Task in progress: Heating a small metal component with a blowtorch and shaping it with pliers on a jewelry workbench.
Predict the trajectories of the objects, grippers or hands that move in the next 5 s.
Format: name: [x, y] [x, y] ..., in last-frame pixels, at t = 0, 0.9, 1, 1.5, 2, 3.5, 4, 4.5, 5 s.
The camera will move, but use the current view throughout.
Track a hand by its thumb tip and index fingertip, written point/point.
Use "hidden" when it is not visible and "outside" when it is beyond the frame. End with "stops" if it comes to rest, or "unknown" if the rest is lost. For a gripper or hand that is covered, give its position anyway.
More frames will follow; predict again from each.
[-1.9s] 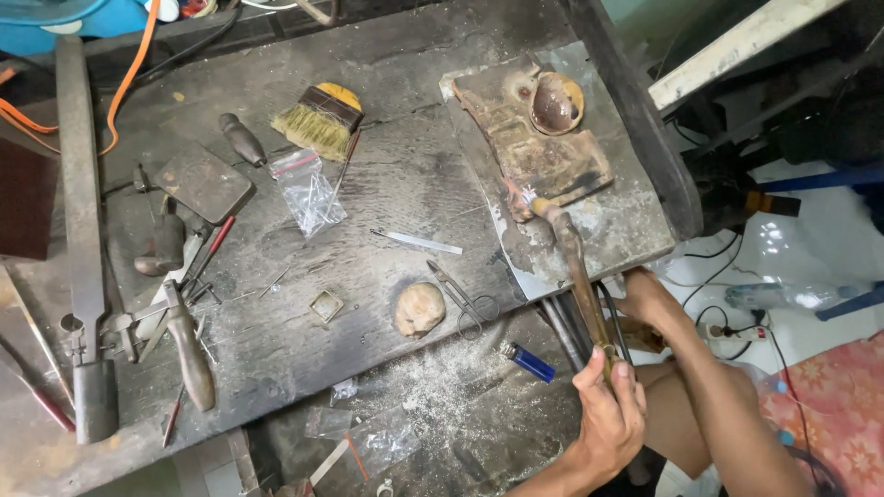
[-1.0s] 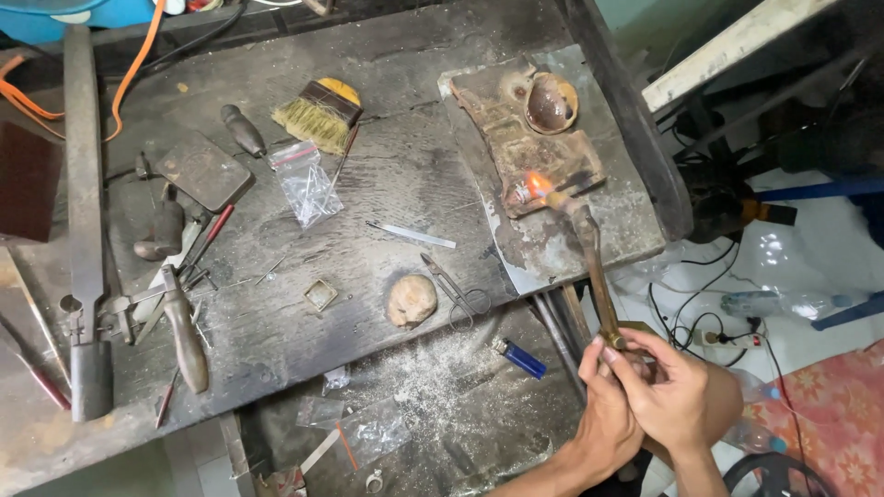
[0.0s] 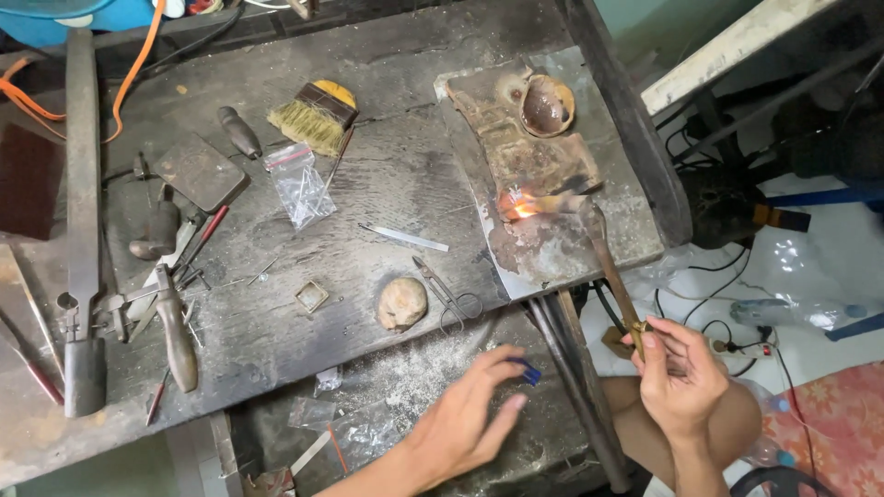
brass and steel blowtorch: [613, 279] [622, 274] [624, 274] [627, 270] [627, 268] stops
left hand: [521, 401]/[519, 374] [420, 358]/[418, 345] [417, 356]/[415, 343] [387, 333]/[386, 320] stops
right hand: [646, 336]/[653, 321] [658, 325]/[664, 311] [660, 324]/[666, 310] [663, 320]/[670, 307] [665, 318]/[671, 306] [672, 315]/[678, 303] stops

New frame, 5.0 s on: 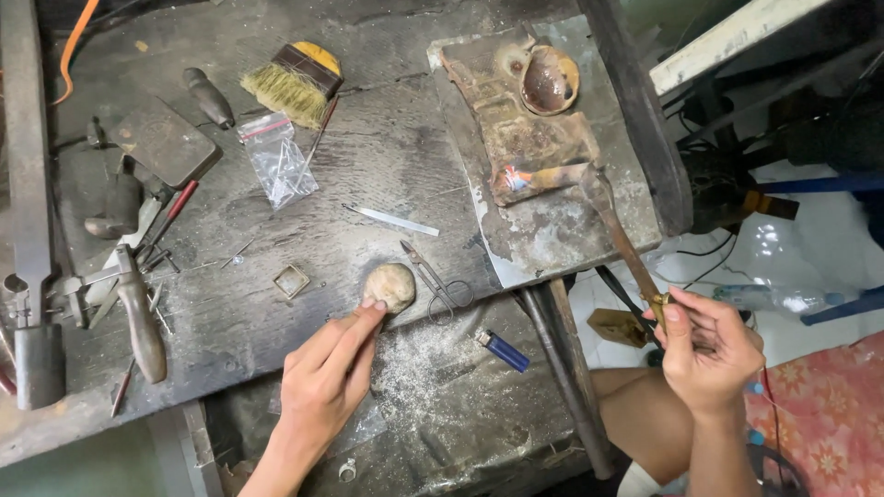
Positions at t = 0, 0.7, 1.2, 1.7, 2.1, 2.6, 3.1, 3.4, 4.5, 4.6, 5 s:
brass and steel blowtorch: [628, 253] [628, 256] [630, 252] [628, 250] [624, 258] [643, 244] [644, 238] [641, 244] [628, 258] stops
left hand: [371, 330]/[379, 309] [373, 330]/[380, 310] [373, 331]/[381, 309] [374, 330]/[379, 309] [378, 326]/[378, 311] [380, 310]/[384, 301] [364, 316]/[379, 298] [363, 330]/[380, 304] [354, 337]/[383, 312] stops
right hand: [670, 308]/[676, 296] [668, 309]/[676, 298] [672, 306]/[680, 297] [671, 302]/[679, 292] [668, 303]/[675, 293] [692, 283]/[701, 271] [693, 275]/[702, 263] [687, 287]/[696, 276] [665, 305]/[673, 296] stops

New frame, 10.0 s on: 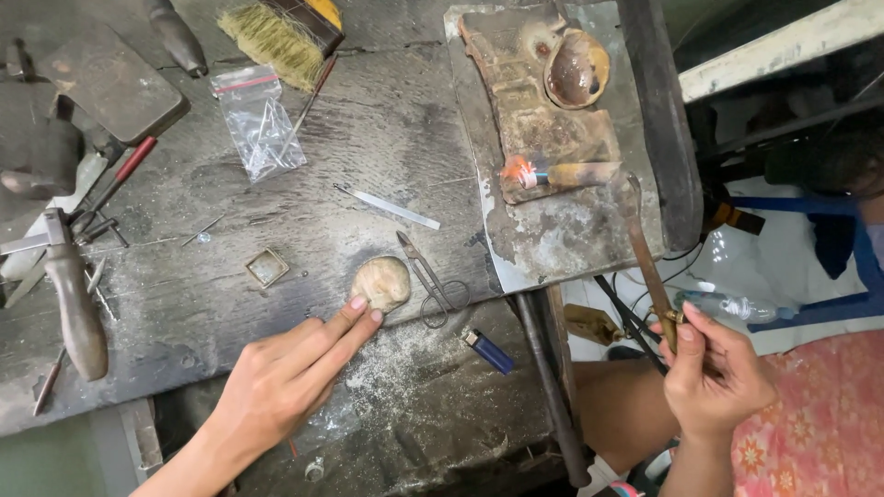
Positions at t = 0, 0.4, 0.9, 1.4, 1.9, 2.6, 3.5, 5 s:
brass and steel blowtorch: [646, 265] [647, 265] [645, 266] [641, 273] [649, 272] [650, 264] [653, 270] [694, 96]
right hand: [683, 319]/[690, 311] [683, 319]/[691, 313] [681, 320]/[690, 314] [674, 326]/[686, 319] [681, 324]/[692, 317] [687, 309]/[697, 304] [688, 318]/[696, 313] [698, 158]/[764, 114]

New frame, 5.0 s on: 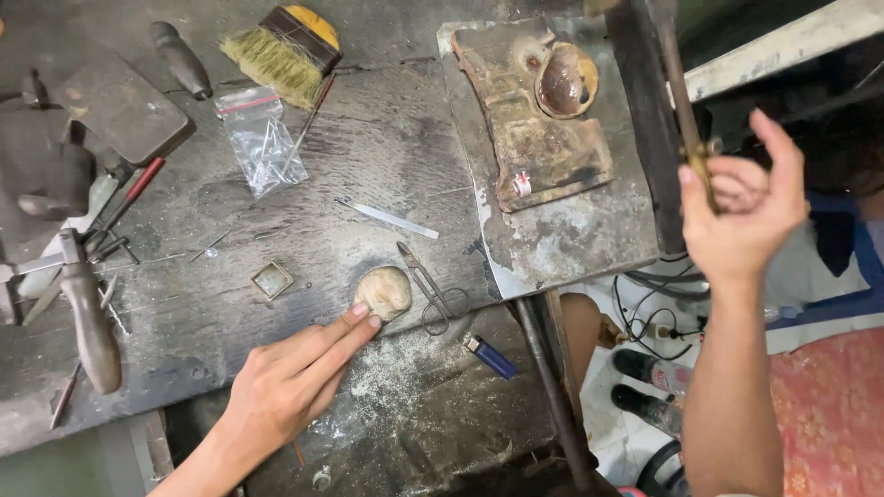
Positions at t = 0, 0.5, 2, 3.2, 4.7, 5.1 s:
brass and steel blowtorch: [682, 104] [632, 22] [632, 32] stops
steel tweezers: [391, 220] [391, 220] [562, 201] [378, 265] [419, 300] [422, 299]
small silver ring: [522, 184] [522, 184] [522, 188] [340, 265] [382, 282] [386, 281]
right hand: [688, 163]/[749, 120] [643, 71]/[658, 47] [556, 207]/[560, 200] [386, 258]/[383, 266] [458, 304]/[430, 300] [456, 299]/[431, 297]

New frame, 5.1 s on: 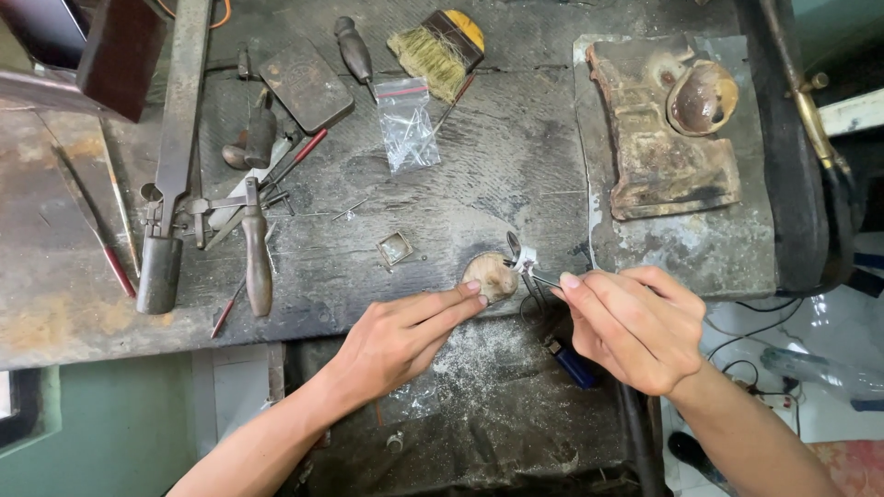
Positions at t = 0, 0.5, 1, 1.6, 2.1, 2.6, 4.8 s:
steel tweezers: [550, 282] [551, 284] [558, 274] [586, 255] [594, 246] [474, 257] hidden
small silver ring: [526, 258] [528, 260] [536, 254] [570, 259] [577, 246] [458, 231] outside
left hand: [447, 321]/[478, 308] [448, 321]/[479, 307] [448, 321]/[480, 308] [445, 326]/[478, 312] [443, 330]/[474, 317] [452, 367]/[507, 384] unknown
right hand: [585, 286]/[564, 279] [582, 284]/[564, 282] [575, 272]/[578, 281] [588, 262]/[589, 259] [588, 254]/[595, 249] [504, 259]/[508, 265] outside

